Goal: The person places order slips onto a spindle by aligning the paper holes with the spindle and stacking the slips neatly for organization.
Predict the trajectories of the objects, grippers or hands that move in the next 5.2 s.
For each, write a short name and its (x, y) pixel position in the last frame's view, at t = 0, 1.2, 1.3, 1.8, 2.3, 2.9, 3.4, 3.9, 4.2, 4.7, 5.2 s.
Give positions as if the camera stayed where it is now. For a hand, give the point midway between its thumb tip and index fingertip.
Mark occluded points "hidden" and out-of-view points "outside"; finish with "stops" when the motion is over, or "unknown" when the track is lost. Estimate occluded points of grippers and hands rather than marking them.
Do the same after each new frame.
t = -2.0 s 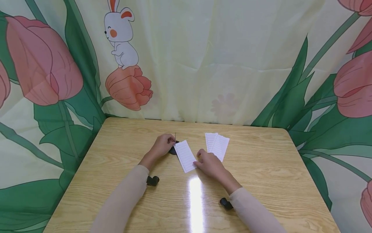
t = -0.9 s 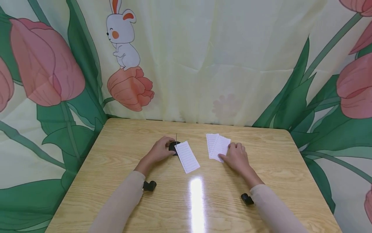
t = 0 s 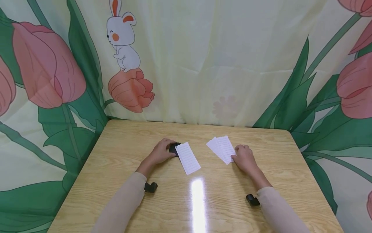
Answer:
white lined order slip: (226, 149) (227, 147) (227, 146) (227, 145) (230, 139) (227, 132) (220, 128) (213, 130) (210, 131) (202, 134) (195, 138)
left hand: (177, 149) (177, 149) (177, 149) (177, 149) (175, 143) (177, 127) (190, 122) (197, 123) (195, 124) (188, 124) (182, 128)
right hand: (236, 153) (237, 154) (237, 153) (239, 149) (243, 143) (241, 134) (234, 129) (226, 131) (223, 132) (215, 135) (206, 141)

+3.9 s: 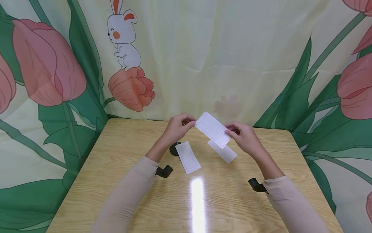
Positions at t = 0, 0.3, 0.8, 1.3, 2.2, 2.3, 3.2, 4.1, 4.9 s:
white lined order slip: (213, 129) (210, 131) (203, 133) (195, 137) (192, 141) stops
left hand: (197, 122) (196, 123) (189, 124) (183, 127) (181, 131) stops
right hand: (227, 130) (223, 131) (215, 134) (207, 141) (203, 145) stops

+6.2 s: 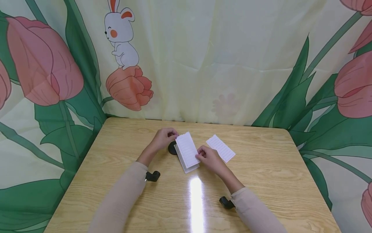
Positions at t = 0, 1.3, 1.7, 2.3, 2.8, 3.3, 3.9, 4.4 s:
white lined order slip: (188, 150) (187, 157) stops
left hand: (179, 137) (179, 144) (178, 144) (177, 144) (177, 145) (177, 147) stops
right hand: (198, 156) (197, 162) (197, 162) (208, 157) (224, 149) (234, 151) stops

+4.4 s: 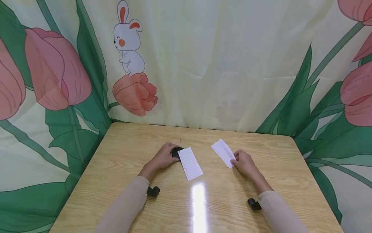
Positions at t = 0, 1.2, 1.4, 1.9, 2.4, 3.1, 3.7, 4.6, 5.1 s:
white lined order slip: (224, 153) (227, 151) (227, 148) (226, 141) (218, 136) (209, 135) (202, 138) (196, 144) (197, 145)
left hand: (180, 153) (180, 151) (180, 149) (180, 135) (189, 129) (194, 129) (189, 131) (184, 134) (185, 136)
right hand: (236, 159) (239, 154) (240, 151) (240, 144) (233, 138) (224, 137) (217, 141) (208, 149) (209, 150)

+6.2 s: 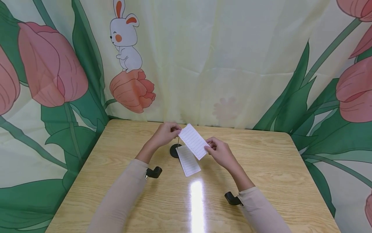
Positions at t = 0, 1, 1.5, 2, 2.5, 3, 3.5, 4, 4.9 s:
white lined order slip: (195, 142) (195, 142) (194, 143) (193, 144) (192, 147) (192, 149) (190, 154) (189, 159) (187, 161)
left hand: (183, 132) (183, 132) (183, 133) (182, 134) (182, 135) (182, 137) (182, 141) (181, 146) (180, 147)
right hand: (207, 146) (207, 146) (206, 148) (205, 150) (204, 154) (204, 156) (200, 162) (198, 165) (196, 167)

